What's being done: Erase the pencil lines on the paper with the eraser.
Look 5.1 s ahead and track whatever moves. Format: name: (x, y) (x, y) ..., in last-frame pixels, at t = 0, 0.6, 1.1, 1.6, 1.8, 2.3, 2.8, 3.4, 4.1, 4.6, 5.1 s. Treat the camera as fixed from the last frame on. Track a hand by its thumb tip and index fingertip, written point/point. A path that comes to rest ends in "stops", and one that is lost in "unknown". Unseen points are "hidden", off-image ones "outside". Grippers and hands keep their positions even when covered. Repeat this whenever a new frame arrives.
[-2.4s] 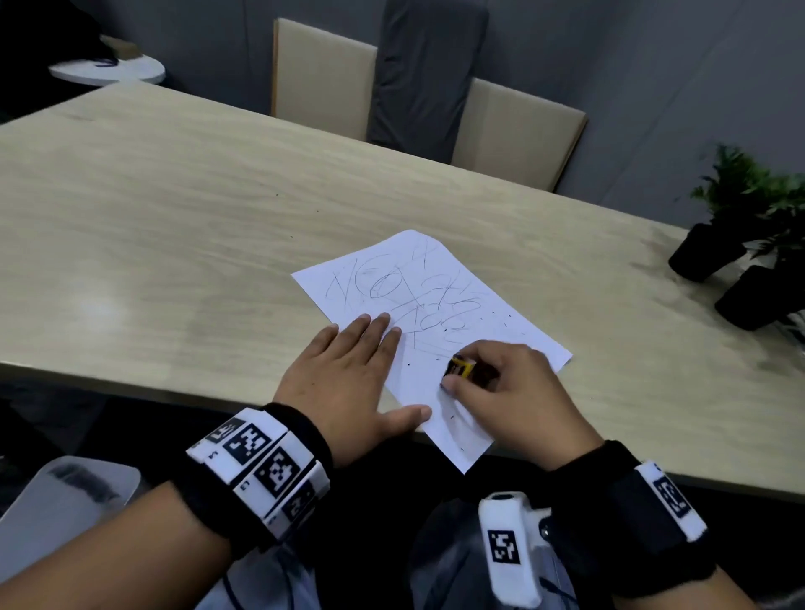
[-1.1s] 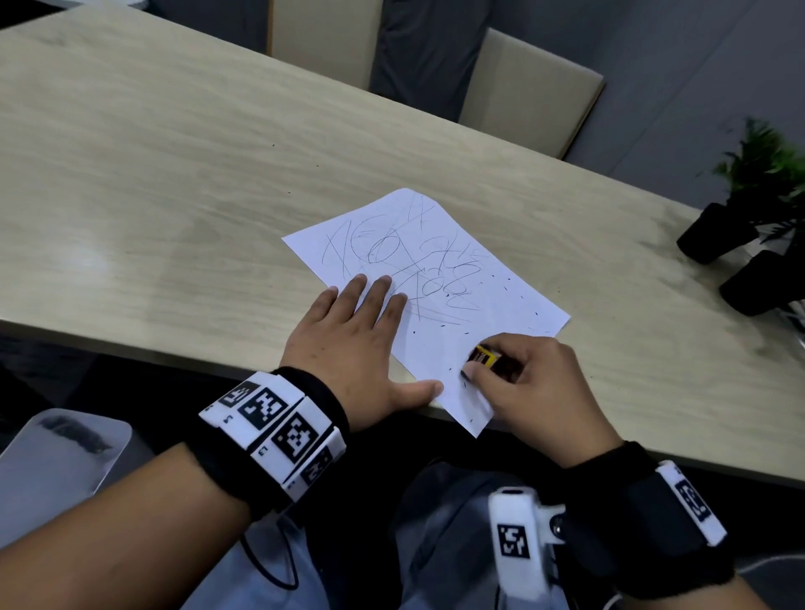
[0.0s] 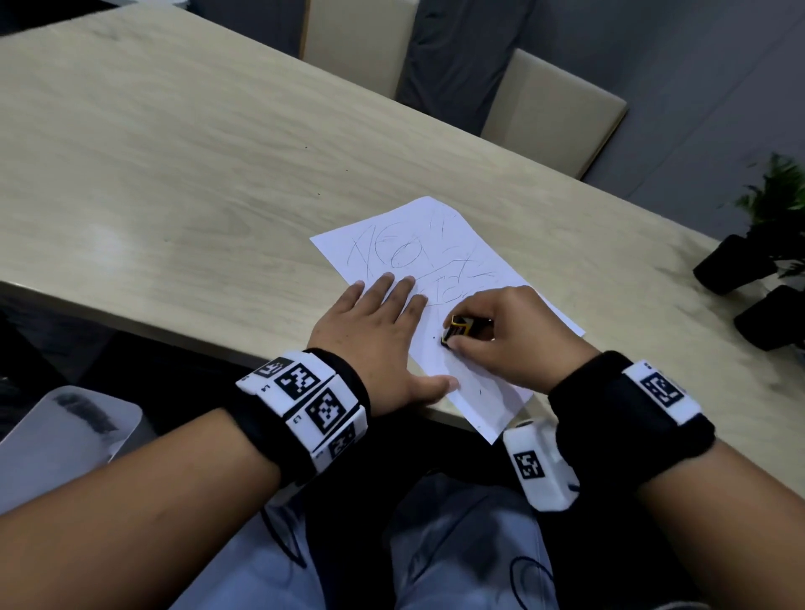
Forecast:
black and yellow eraser: (467, 328) (464, 332) (459, 314) (457, 302) (460, 313) (457, 299) (462, 315) (478, 317) (471, 308) (488, 314) (477, 299)
right hand: (454, 343)/(446, 339) (452, 339)/(444, 339) (448, 327)/(443, 328) (447, 315)/(444, 318) (450, 328)/(446, 330) (445, 317)/(443, 320) (453, 336)/(446, 337) (463, 326)/(452, 326) (466, 324)/(457, 323) (477, 329)/(466, 328) (467, 316)/(457, 315)

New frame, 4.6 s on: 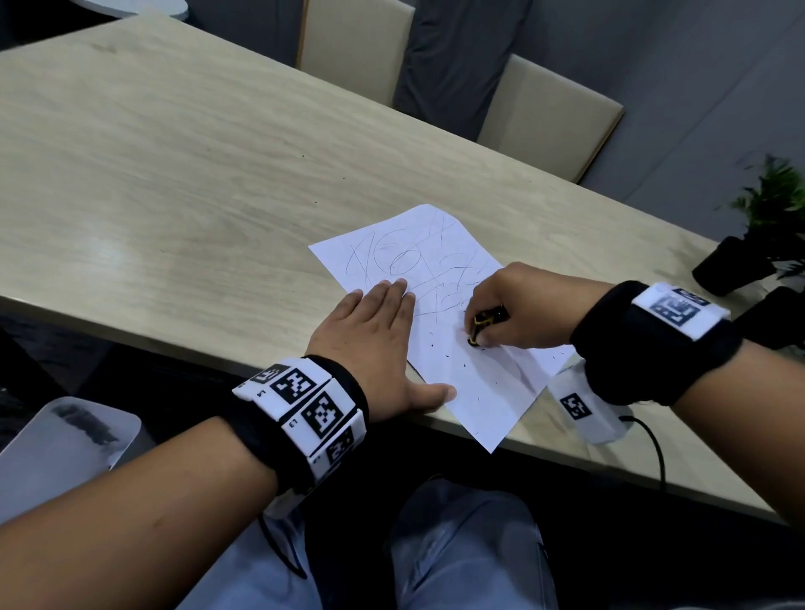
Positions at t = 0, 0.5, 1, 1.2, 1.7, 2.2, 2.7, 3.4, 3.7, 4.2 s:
black and yellow eraser: (485, 321) (475, 306) (477, 302) (478, 308) (502, 321) (493, 322) (469, 328) (520, 340) (496, 317) (485, 350)
white paper with pencil scribbles: (445, 303) (445, 303) (445, 303) (445, 303) (445, 303) (445, 303) (445, 303) (445, 303) (432, 320) (433, 316)
left hand: (455, 382)/(411, 283) (455, 383)/(410, 285) (456, 382)/(411, 283) (456, 382)/(412, 283) (455, 383)/(413, 283) (455, 385)/(413, 283) (456, 384)/(414, 284) (455, 382)/(414, 283) (452, 376)/(418, 332) (407, 367)/(421, 303)
right hand: (475, 336)/(464, 335) (464, 323)/(454, 322) (467, 320)/(454, 318) (481, 327)/(465, 326) (502, 337)/(481, 340) (487, 336)/(471, 338) (473, 335)/(455, 336) (513, 351)/(501, 349) (479, 321)/(476, 326) (462, 353)/(467, 365)

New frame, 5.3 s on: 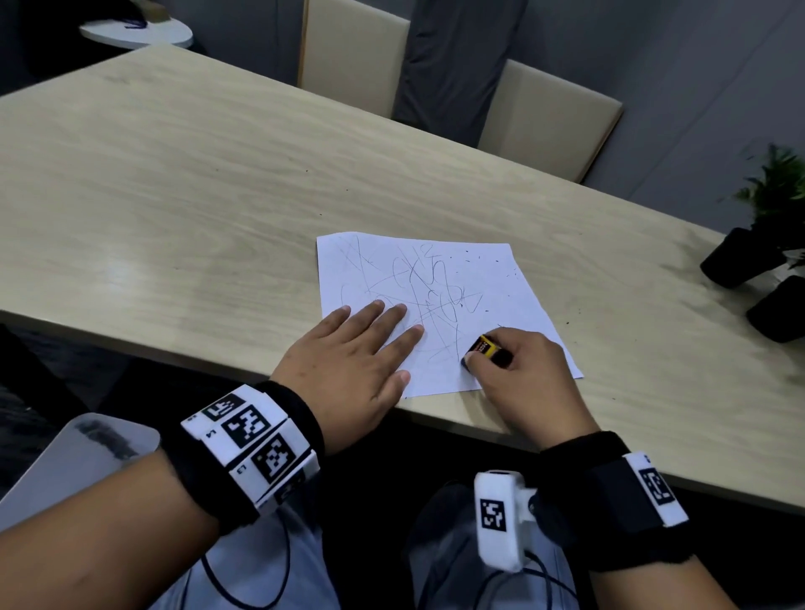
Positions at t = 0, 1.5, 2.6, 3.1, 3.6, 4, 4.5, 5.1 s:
black and yellow eraser: (488, 352) (491, 349) (471, 348) (494, 344) (466, 343) (461, 350) (473, 339) (442, 345)
right hand: (474, 353)/(483, 367) (477, 349)/(484, 365) (456, 349)/(465, 365) (476, 344)/(481, 360) (457, 345)/(464, 362) (450, 351)/(450, 356) (463, 339)/(464, 346) (439, 348)/(442, 356)

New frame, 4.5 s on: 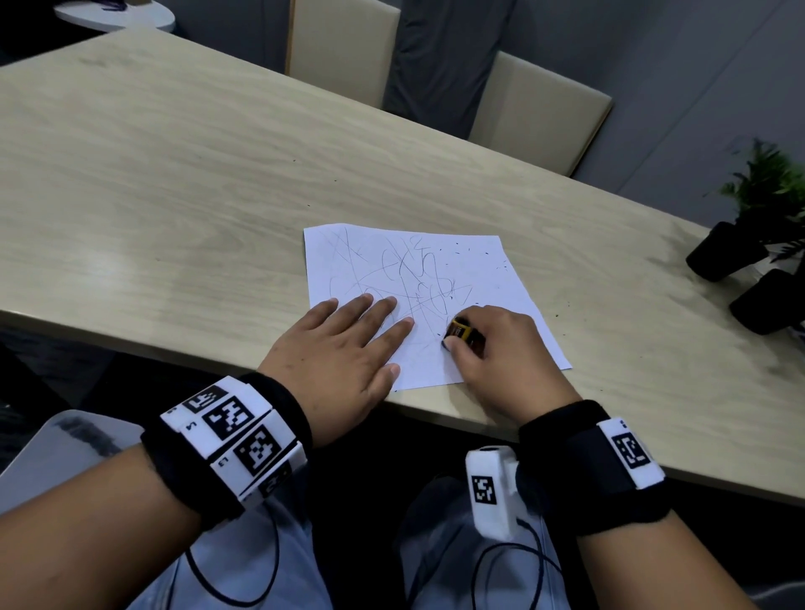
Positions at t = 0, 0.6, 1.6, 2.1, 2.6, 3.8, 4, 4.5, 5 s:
black and yellow eraser: (463, 332) (432, 338) (456, 326) (445, 336) (470, 330) (474, 314) (464, 323) (468, 312) (470, 334)
left hand: (396, 362)/(416, 306) (396, 363)/(415, 307) (395, 362)/(416, 306) (395, 364)/(414, 304) (393, 363)/(405, 298) (394, 363)/(405, 298) (395, 363)/(403, 299) (407, 345)/(416, 293) (452, 363)/(438, 300)
right hand: (454, 331)/(454, 339) (429, 341)/(432, 349) (436, 337)/(432, 339) (431, 341)/(430, 343) (458, 333)/(465, 341) (459, 329)/(459, 333) (454, 329)/(459, 333) (452, 321)/(455, 326) (455, 338)/(455, 341)

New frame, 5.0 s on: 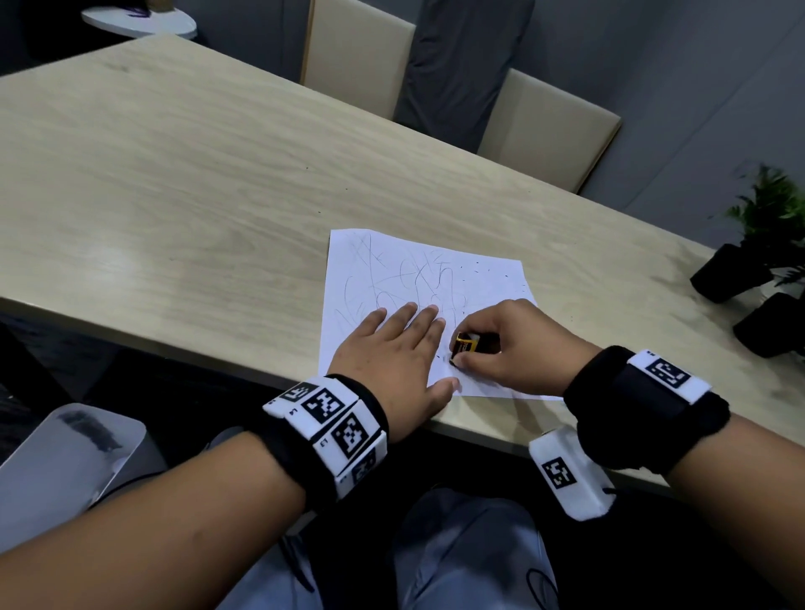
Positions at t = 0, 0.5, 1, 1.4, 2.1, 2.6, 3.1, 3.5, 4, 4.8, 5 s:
black and yellow eraser: (473, 345) (470, 321) (476, 329) (471, 332) (478, 328) (490, 336) (507, 358) (511, 366) (471, 318) (481, 310) (476, 335)
right hand: (458, 347)/(457, 351) (456, 330)/(464, 339) (466, 346)/(455, 345) (463, 348)/(451, 346) (475, 342)/(458, 339) (492, 351)/(472, 350) (514, 370)/(492, 371) (518, 378)/(493, 378) (459, 331)/(455, 333) (468, 324)/(473, 331) (463, 346)/(462, 350)

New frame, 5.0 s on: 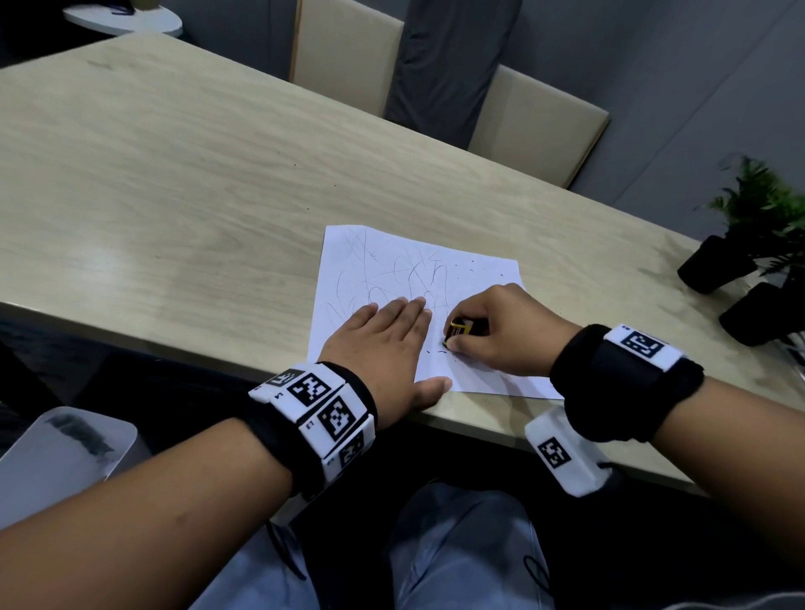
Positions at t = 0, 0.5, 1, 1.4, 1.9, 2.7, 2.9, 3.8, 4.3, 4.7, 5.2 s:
black and yellow eraser: (465, 328) (458, 304) (459, 311) (467, 307) (471, 320) (484, 316) (479, 315) (492, 298) (478, 297) (464, 304) (469, 298)
left hand: (448, 372)/(430, 299) (447, 370)/(429, 299) (444, 364)/(430, 298) (445, 365)/(428, 299) (445, 365)/(429, 299) (470, 356)/(444, 288) (467, 361)/(439, 296) stops
right hand: (453, 340)/(452, 344) (451, 314)/(461, 324) (455, 316)/(465, 323) (458, 312)/(464, 321) (462, 328)/(464, 335) (472, 325)/(473, 327) (465, 325)/(470, 330) (483, 307)/(490, 313) (469, 309)/(475, 313) (456, 316)/(456, 319) (460, 305)/(464, 310)

